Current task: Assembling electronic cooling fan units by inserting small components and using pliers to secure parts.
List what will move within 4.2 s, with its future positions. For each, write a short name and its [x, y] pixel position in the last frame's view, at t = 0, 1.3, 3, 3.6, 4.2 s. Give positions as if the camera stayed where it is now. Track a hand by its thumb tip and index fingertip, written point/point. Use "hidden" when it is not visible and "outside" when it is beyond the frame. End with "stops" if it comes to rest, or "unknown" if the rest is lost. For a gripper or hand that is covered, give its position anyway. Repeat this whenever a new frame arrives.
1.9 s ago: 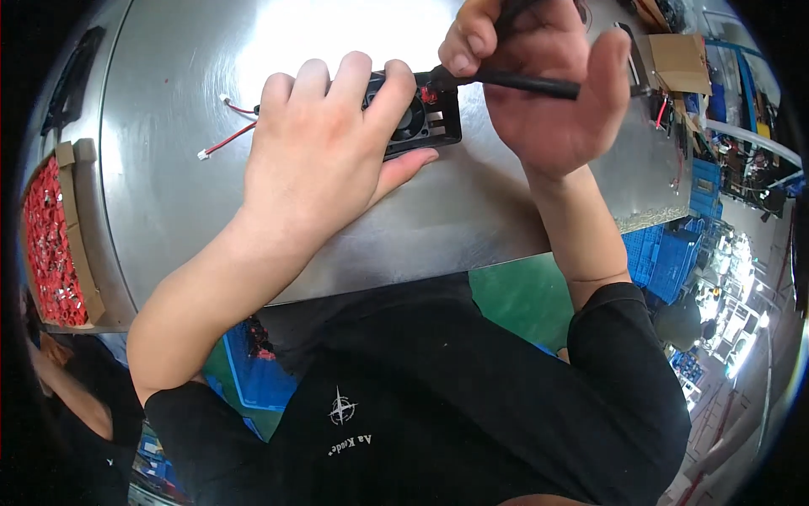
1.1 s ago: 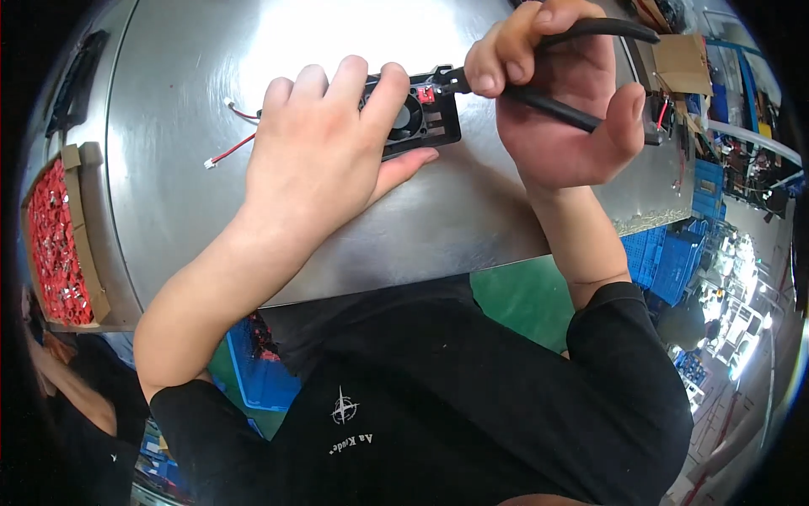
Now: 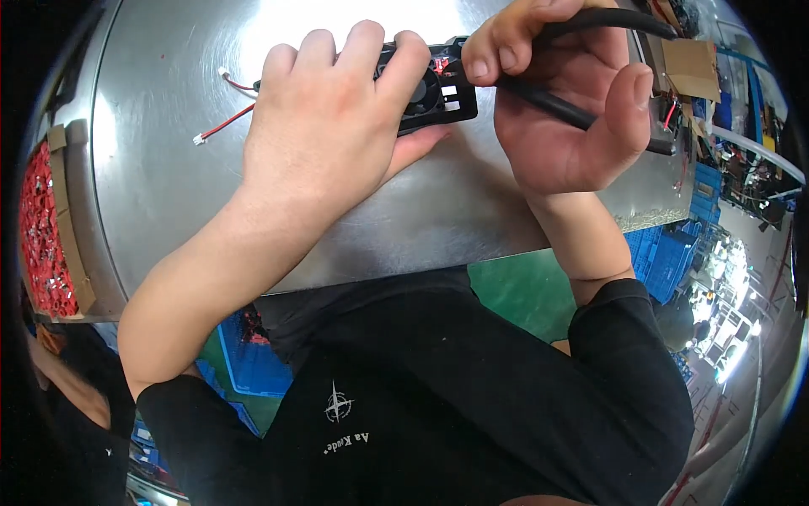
black dual-fan unit with wires: [377, 94] [371, 101] [360, 92] [319, 86] [256, 340]
black-handled cutting pliers: [528, 66] [503, 58] [558, 41] [492, 30] [470, 18]
left hand: [413, 125]/[411, 46] [410, 125]/[385, 61] [398, 127]/[369, 60] [337, 136]/[346, 44] [250, 335]/[227, 339]
right hand: [699, 88]/[586, 4] [689, 12]/outside [629, 36]/outside [468, 20]/outside [429, 12]/outside

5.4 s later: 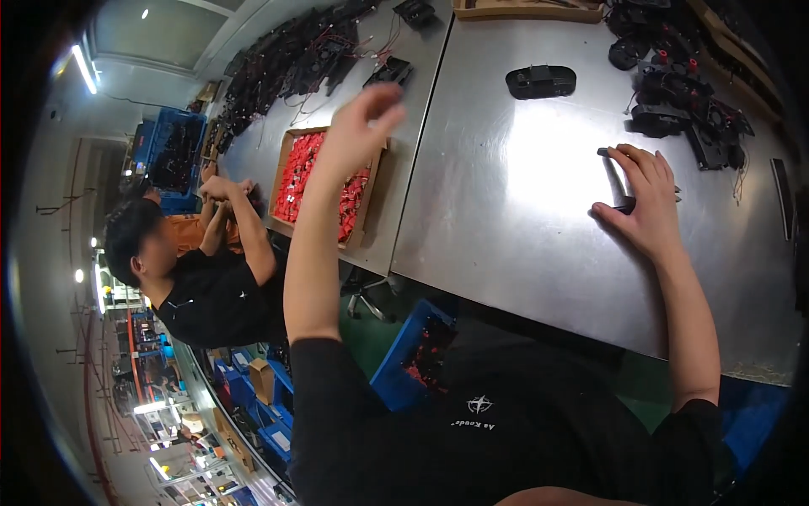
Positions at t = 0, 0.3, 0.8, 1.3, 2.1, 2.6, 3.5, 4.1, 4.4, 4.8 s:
black dual-fan unit with wires: [388, 77] [392, 59] [388, 314] [393, 334] [423, 313] [396, 317] [605, 218] [616, 227] [628, 234] [621, 236]
small red switch: hidden hidden hidden hidden hidden [373, 183] [642, 198] [640, 208] [646, 220] [642, 206]
left hand: [404, 129]/[393, 108] [392, 74]/[367, 54] [367, 327]/[398, 296] [403, 362]/[405, 322] [431, 345]/[437, 299] [362, 316]/[414, 293] [616, 196]/[610, 158] [636, 233]/[620, 167] [631, 279]/[637, 176] [624, 263]/[627, 181]
right hand: [605, 206]/[617, 152] [612, 206]/[620, 159] [584, 208]/[574, 176] [353, 190]/[351, 181] [341, 205]/[339, 198] [372, 200]/[379, 180] [637, 204]/[641, 193] [635, 214]/[638, 210] [636, 228]/[635, 210] [647, 220]/[641, 196]

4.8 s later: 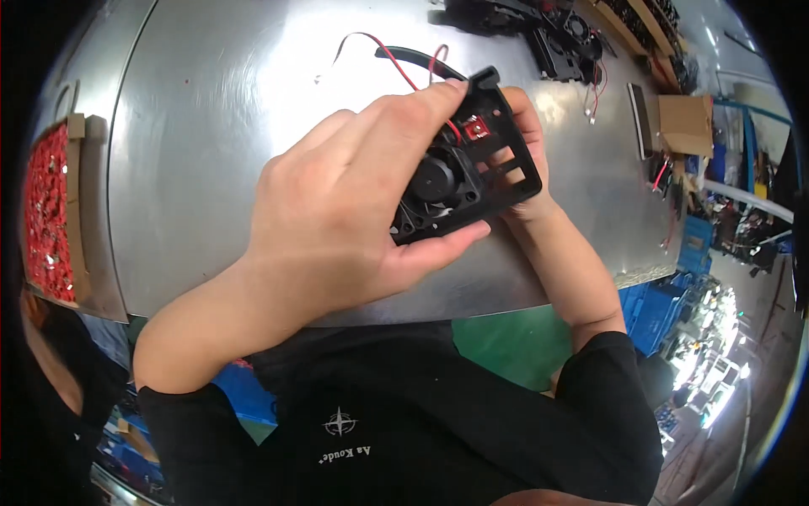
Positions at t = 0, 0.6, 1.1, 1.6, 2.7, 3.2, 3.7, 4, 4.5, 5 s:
black dual-fan unit with wires: [436, 177] [449, 177] [429, 174] [427, 162] [404, 195] [403, 194] [395, 201] [382, 199] [431, 195] [468, 160]
small red switch: [475, 128] [485, 138] [468, 132] [468, 124] [445, 178] [448, 179] [439, 185] [436, 181] hidden hidden
left hand: [447, 221]/[454, 88] [452, 229]/[465, 99] [434, 206]/[462, 95] [422, 205]/[460, 94] [397, 227]/[444, 156] [398, 233]/[430, 155] [421, 185]/[381, 137] [373, 139]/[370, 121] [441, 232]/[436, 147] [491, 212]/[495, 154]
right hand: [483, 149]/[468, 111] [477, 148]/[478, 112] [474, 155]/[473, 112] [473, 144]/[478, 100] [485, 108]/[435, 112] [449, 196]/[461, 126] [430, 238]/[440, 158] [428, 236]/[436, 155] [450, 226]/[460, 146] [416, 112]/[333, 18]

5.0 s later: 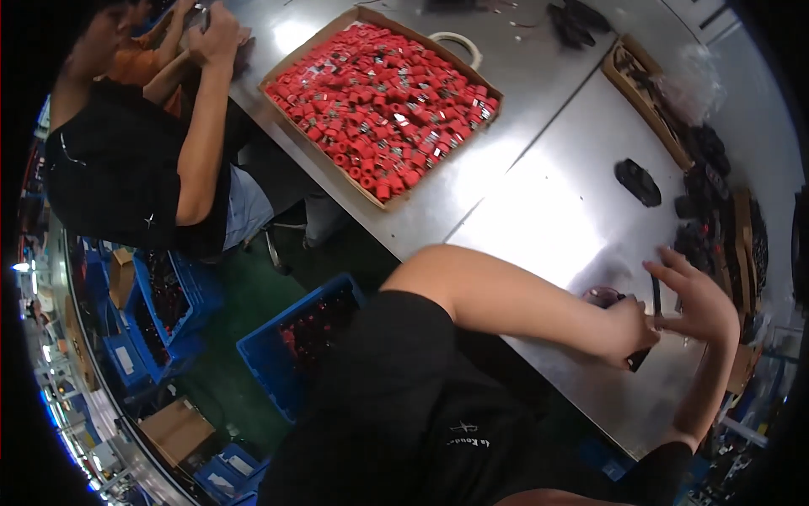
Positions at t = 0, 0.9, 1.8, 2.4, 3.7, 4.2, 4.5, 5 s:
black dual-fan unit with wires: [628, 335] [609, 326] [613, 334] stops
small red component: hidden [430, 28] [663, 317] hidden hidden hidden hidden hidden
left hand: [624, 367]/[641, 339] [632, 369]/[654, 345] [606, 358]/[627, 326] [607, 357]/[633, 327] stops
right hand: [658, 312]/[656, 253] [429, 33]/[418, 23] [662, 323]/[668, 318] [632, 354]/[642, 349] [660, 344]/[658, 323] [665, 334]/[649, 317] [642, 347]/[648, 341] [631, 347]/[635, 341]

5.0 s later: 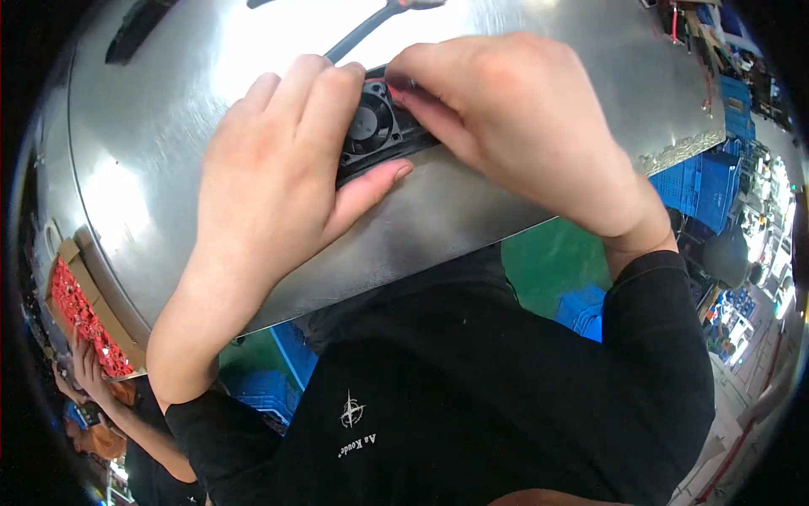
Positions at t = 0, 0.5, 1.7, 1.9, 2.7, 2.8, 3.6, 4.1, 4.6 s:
black-handled cutting pliers: [367, 15] [339, 25] [387, 144] [401, 122] [290, 137] [325, 107] outside [451, 26] [457, 63]
black dual-fan unit with wires: [354, 128] [368, 148] [351, 128] [361, 127] [350, 134] [352, 135] [341, 130] [337, 135] [354, 127]
small red switch: [396, 92] [416, 117] [396, 90] [406, 89] [399, 91] [399, 91] [400, 93] [401, 102] [411, 93]
left hand: [378, 162]/[349, 74] [396, 185]/[365, 105] [393, 161]/[346, 83] [393, 161]/[350, 84] [378, 161]/[350, 89] [380, 164]/[338, 87] [393, 159]/[333, 70] [373, 176]/[330, 84] [377, 166]/[331, 92]
right hand: [419, 93]/[414, 78] [346, 54]/outside unknown

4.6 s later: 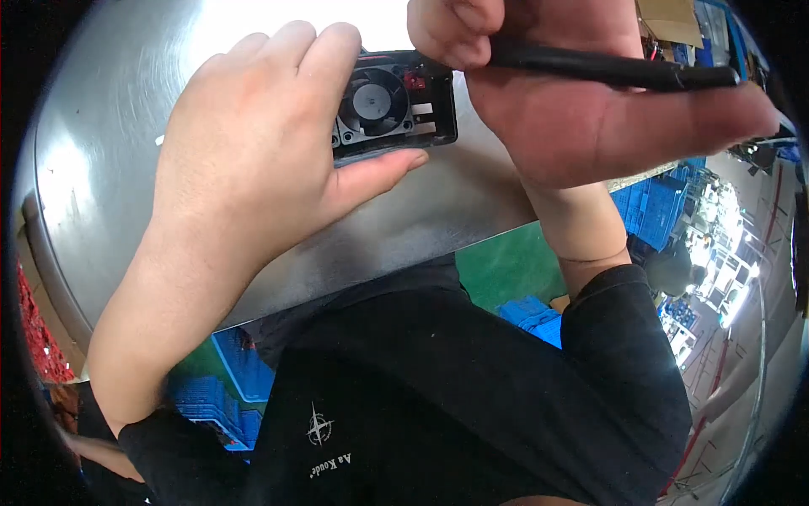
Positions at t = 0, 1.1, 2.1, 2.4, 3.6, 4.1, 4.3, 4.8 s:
black-handled cutting pliers: [531, 51] outside [528, 15] [512, 22] [422, 8] outside outside [416, 61]
black dual-fan unit with wires: [345, 108] [358, 102] [338, 82] [332, 85] [316, 30] outside outside [363, 5]
small red switch: [413, 81] [432, 89] [413, 55] [403, 57] [393, 63] outside outside [314, 25]
left hand: [361, 154]/[330, 65] [377, 140]/[387, 32] [371, 127]/[343, 23] [368, 130]/[339, 22] [335, 82]/outside outside outside [329, 64]/outside

